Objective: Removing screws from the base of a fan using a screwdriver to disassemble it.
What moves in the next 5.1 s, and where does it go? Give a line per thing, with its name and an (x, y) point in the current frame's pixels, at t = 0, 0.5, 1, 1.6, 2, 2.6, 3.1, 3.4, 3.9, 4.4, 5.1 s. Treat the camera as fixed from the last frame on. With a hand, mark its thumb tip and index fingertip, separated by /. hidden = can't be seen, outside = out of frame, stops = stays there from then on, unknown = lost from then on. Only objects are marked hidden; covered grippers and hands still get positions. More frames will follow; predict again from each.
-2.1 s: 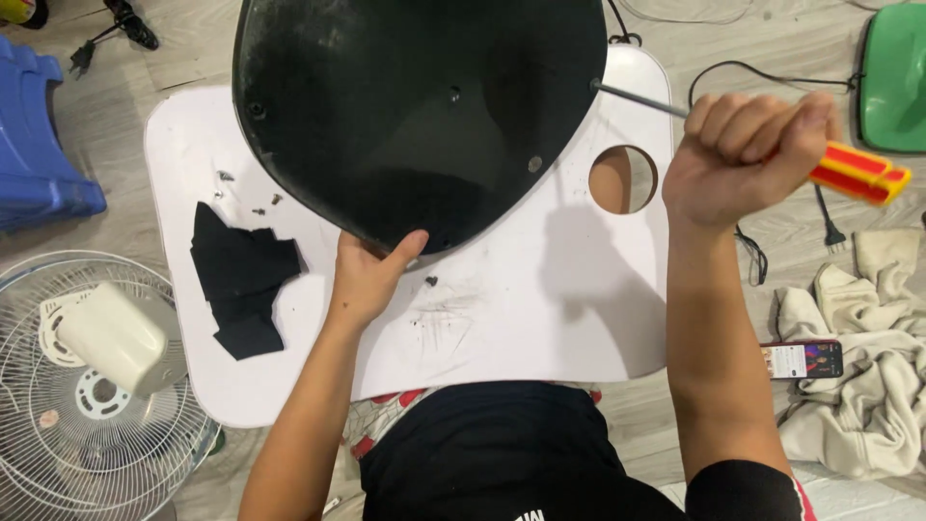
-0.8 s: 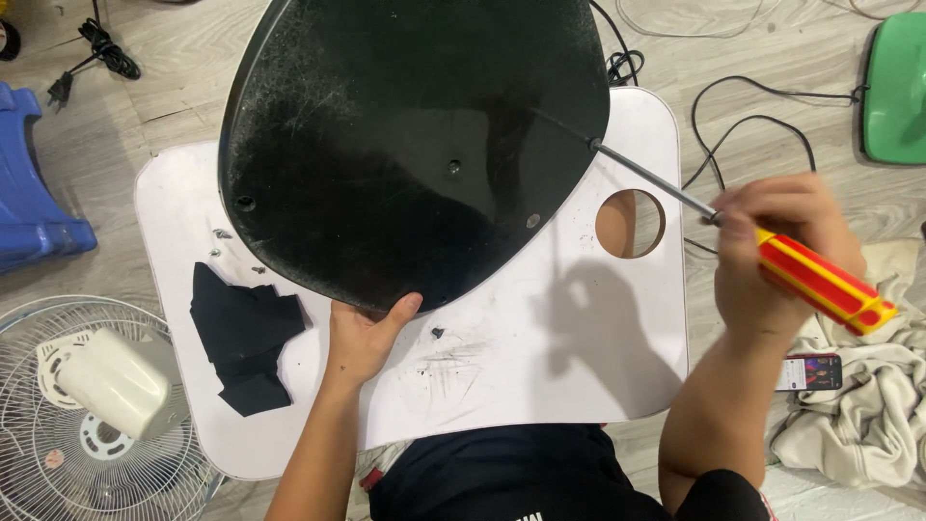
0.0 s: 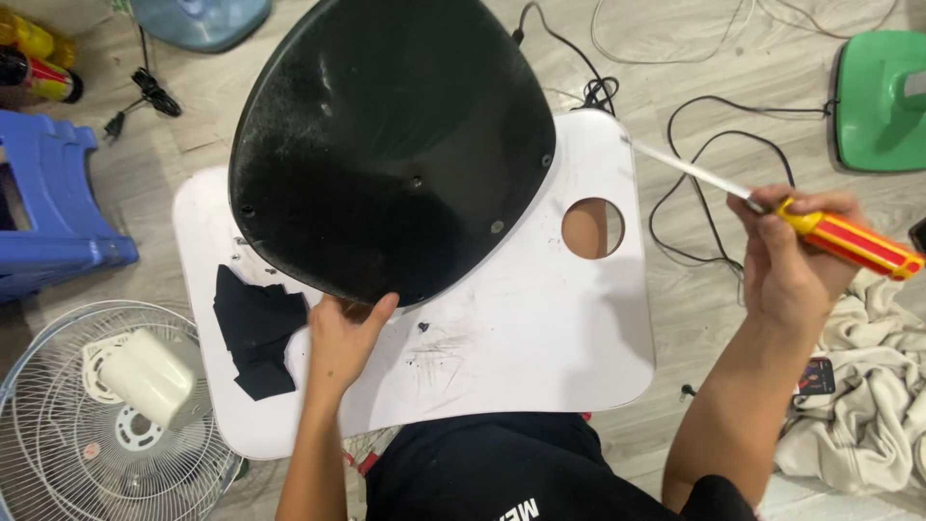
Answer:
red and yellow screwdriver: (778, 210) (714, 203) (593, 225) (571, 232) (566, 230) (575, 225) (592, 193) (584, 205) (584, 207) (792, 148) (627, 131)
fan with black base: (391, 148) (403, 146) (410, 148) (398, 166) (395, 177) (411, 173) (441, 176) (432, 178) (434, 176) (447, 183) (441, 202)
screw with black rubber foot: (625, 139) (591, 165) hidden hidden hidden hidden (475, 347) stops
screw with black rubber foot: hidden (461, 18) (461, 18) (461, 18) (461, 18) (461, 18) (461, 18) (461, 18) (461, 18) (461, 18) (416, 47)
left hand: (395, 298)/(369, 305) (560, 185)/(571, 178) (583, 174)/(574, 174) (576, 181)/(562, 180) (570, 180)/(556, 186) (477, 338)/(475, 325) (454, 71)/(477, 25) (429, 32)/(445, 26) (424, 36)/(452, 10) (445, 62)/(459, 6) (446, 74)/(463, 31)
right hand: (764, 219)/(800, 203) (733, 195)/(739, 195) (569, 197)/(585, 187) (546, 210)/(560, 189) (541, 215)/(552, 191) (547, 202)/(563, 190) (559, 171)/(580, 156) (552, 182)/(575, 172) (556, 180)/(578, 172) (883, 138)/(784, 154) (655, 74)/(633, 133)

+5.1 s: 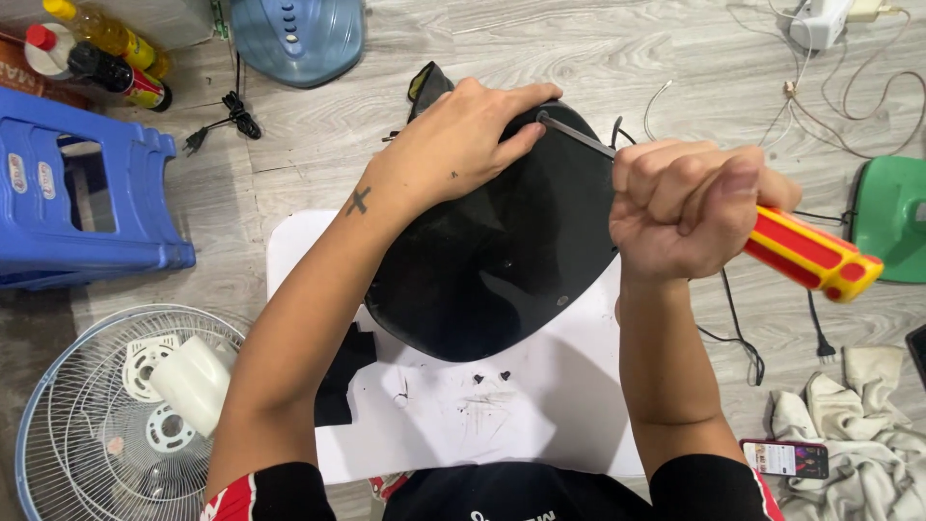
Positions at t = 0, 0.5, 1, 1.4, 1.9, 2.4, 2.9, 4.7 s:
red and yellow screwdriver: (709, 207) (683, 209) (710, 225) (801, 117) (760, 276) (783, 518) outside hidden
screw with black rubber foot: (544, 117) (538, 123) (547, 129) (565, 118) hidden hidden hidden (476, 407)
left hand: (532, 128)/(549, 93) (533, 134)/(546, 98) (531, 139)/(554, 97) (528, 139)/(557, 82) (551, 310)/(557, 298) (576, 459)/(583, 452) (555, 496)/(539, 515) outside
right hand: (745, 167)/(710, 208) (682, 202)/(689, 241) (722, 187)/(696, 228) (875, 84)/(822, 130) (852, 244)/(804, 280) (788, 483)/(780, 473) (879, 515)/outside outside

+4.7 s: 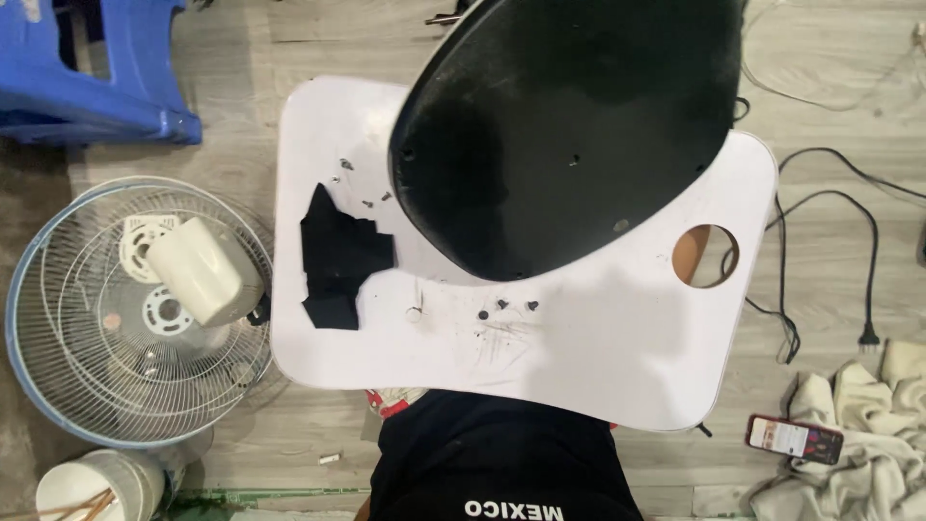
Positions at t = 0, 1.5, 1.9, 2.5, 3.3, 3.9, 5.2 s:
red and yellow screwdriver: hidden (659, 298) (664, 294) (664, 294) (664, 294) (664, 294) (669, 275)
white lap table: (514, 258) (514, 258) (514, 258) (514, 258) (514, 258) (544, 223) (539, 208)
right hand: (700, 479)/(699, 491) (575, 296)/(586, 264) (758, 369)/(750, 359) (657, 325)/(695, 321) (680, 322)/(702, 320) (760, 272)/(820, 239) (618, 250)/(622, 223)

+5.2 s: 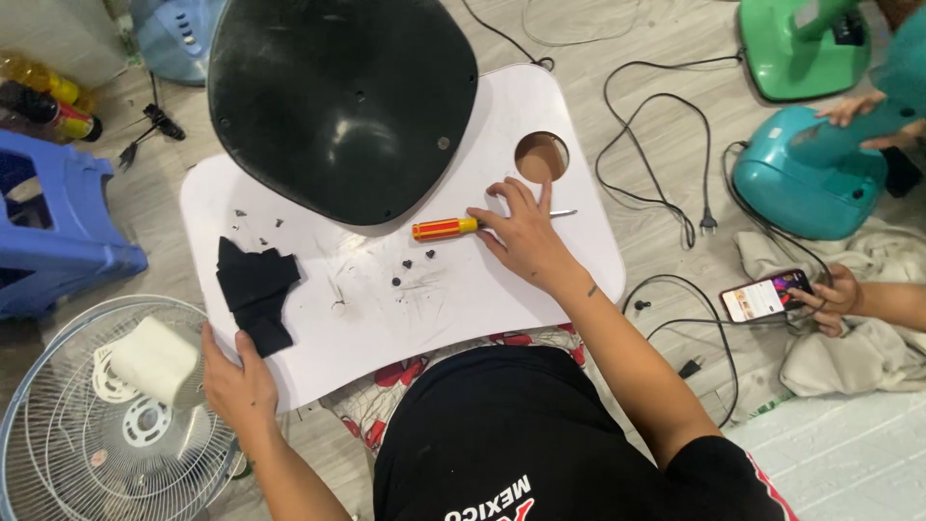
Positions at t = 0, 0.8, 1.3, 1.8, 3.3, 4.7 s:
red and yellow screwdriver: (492, 221) (473, 214) (436, 222) (422, 228) (419, 228) (401, 212)
fan with black base: (344, 93) (344, 93) (344, 93) (342, 94) (347, 91) (344, 124)
left hand: (241, 337)/(206, 328) (287, 282)/(239, 256) (356, 217)/(250, 196) (372, 199)/(299, 178) (374, 199)/(311, 180) (359, 227)/(263, 209)
right hand: (481, 234)/(471, 213) (468, 212)/(492, 197) (432, 226)/(449, 216) (437, 269)/(426, 230) (425, 260)/(421, 244) (441, 249)/(429, 230)

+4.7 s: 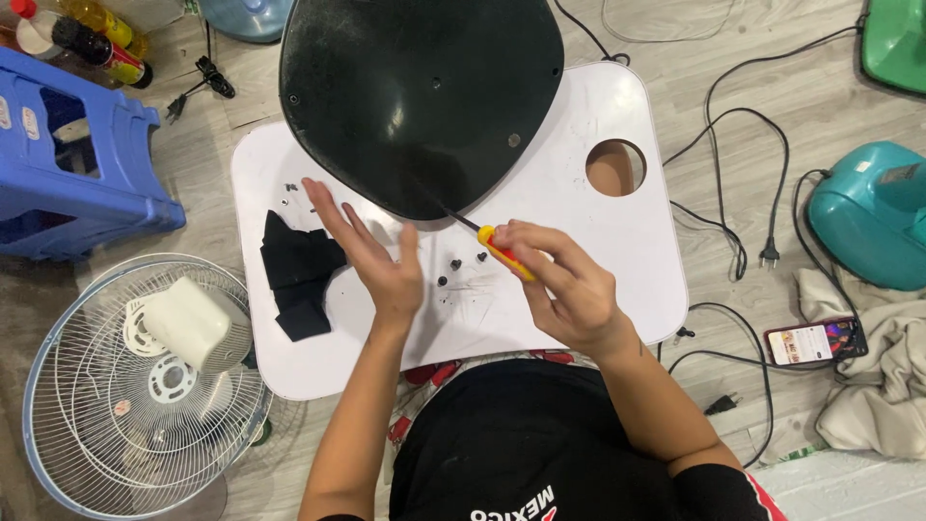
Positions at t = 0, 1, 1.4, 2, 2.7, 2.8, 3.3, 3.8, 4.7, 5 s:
red and yellow screwdriver: (491, 239) (503, 253) (505, 246) (521, 267) (511, 228) (516, 225) (508, 225) (518, 235) (594, 224) (614, 206)
small silver screw: (450, 211) hidden hidden hidden hidden hidden hidden hidden (446, 224) (470, 245)
left hand: (413, 215)/(317, 184) (481, 233)/(465, 195) (459, 227)/(463, 176) (483, 253)/(480, 185) (441, 221)/(442, 206) (440, 221)/(440, 214) (442, 220)/(441, 217) (441, 225)/(440, 212) (448, 228)/(446, 227) (463, 253)/(466, 248)
right hand: (508, 262)/(503, 244) (469, 244)/(474, 237) (484, 236)/(479, 213) (464, 253)/(473, 243) (484, 224)/(469, 226) (481, 228)/(481, 227) (466, 228)/(472, 229) (475, 233)/(476, 215) (541, 216)/(560, 191) (571, 205)/(587, 176)

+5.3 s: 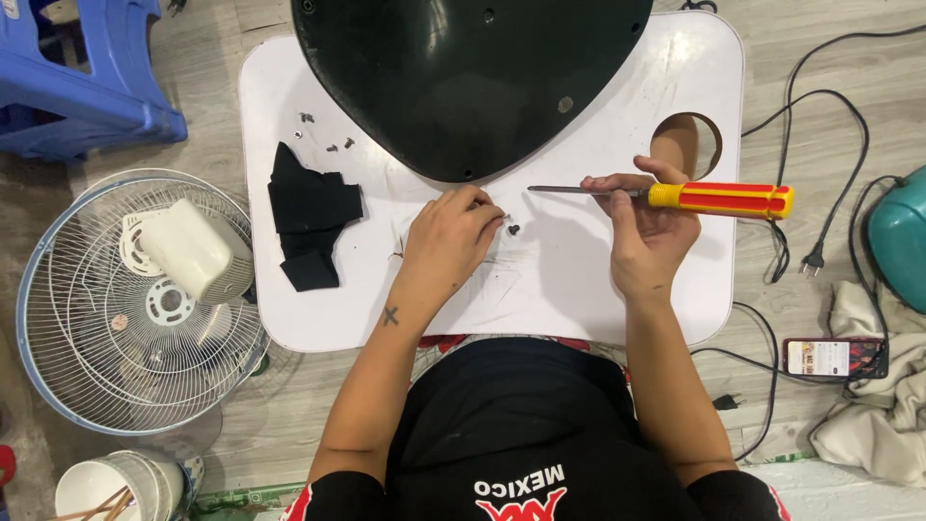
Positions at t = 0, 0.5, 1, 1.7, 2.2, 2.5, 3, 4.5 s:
red and yellow screwdriver: (663, 195) (691, 195) (530, 223) (593, 245) (591, 252) (584, 253) (578, 248) (684, 251)
screw with black rubber foot: (514, 229) (514, 229) (516, 229) (523, 262) (521, 262) (517, 263) (508, 253) hidden
small silver screw: (506, 217) (497, 220) (476, 226) hidden hidden hidden hidden hidden
left hand: (495, 221)/(500, 216) (488, 221)/(488, 222) (476, 238)/(471, 217) (517, 268)/(511, 267) (511, 265)/(505, 264) (509, 261)/(503, 263) (505, 255)/(507, 253) (640, 113)/(650, 113)
right hand: (612, 187)/(640, 156) (649, 186)/(666, 169) (517, 239)/(527, 221) (524, 266)/(577, 261) (519, 273)/(576, 279) (515, 266)/(569, 271) (505, 253)/(561, 264) (655, 234)/(673, 244)

